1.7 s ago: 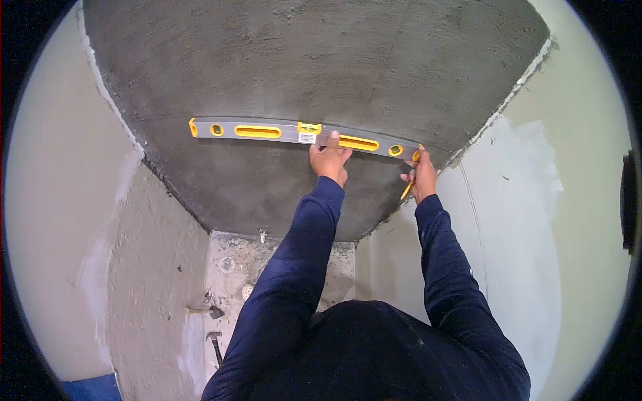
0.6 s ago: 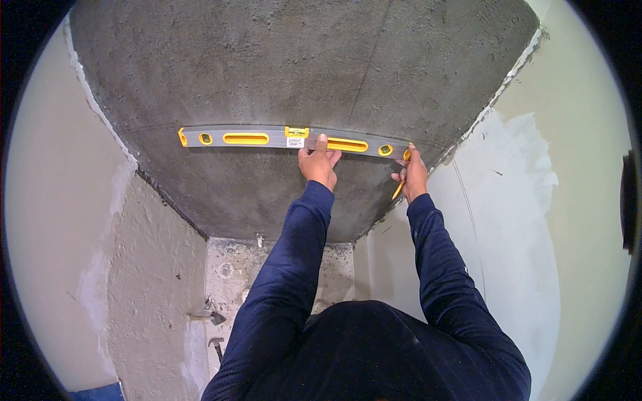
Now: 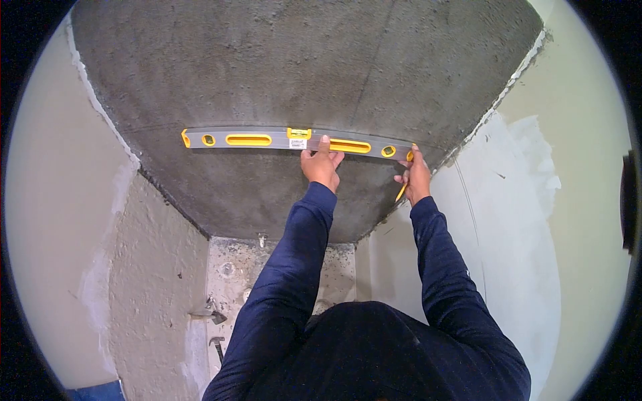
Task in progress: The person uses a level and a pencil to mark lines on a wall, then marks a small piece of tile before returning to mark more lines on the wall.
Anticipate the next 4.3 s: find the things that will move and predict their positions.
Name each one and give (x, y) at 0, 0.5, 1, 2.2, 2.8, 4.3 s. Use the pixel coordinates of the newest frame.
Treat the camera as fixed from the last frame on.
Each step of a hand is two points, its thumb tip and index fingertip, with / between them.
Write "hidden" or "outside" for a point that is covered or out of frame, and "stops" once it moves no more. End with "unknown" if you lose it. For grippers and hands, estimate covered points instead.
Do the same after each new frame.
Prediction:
yellow pencil: (402, 190) (402, 190) (402, 189) (405, 208) (409, 185) (406, 186)
right hand: (416, 147)/(407, 155) (416, 148)/(406, 154) (416, 147)/(406, 154) (416, 167)/(407, 171) (416, 146)/(411, 155) (414, 144)/(408, 155)

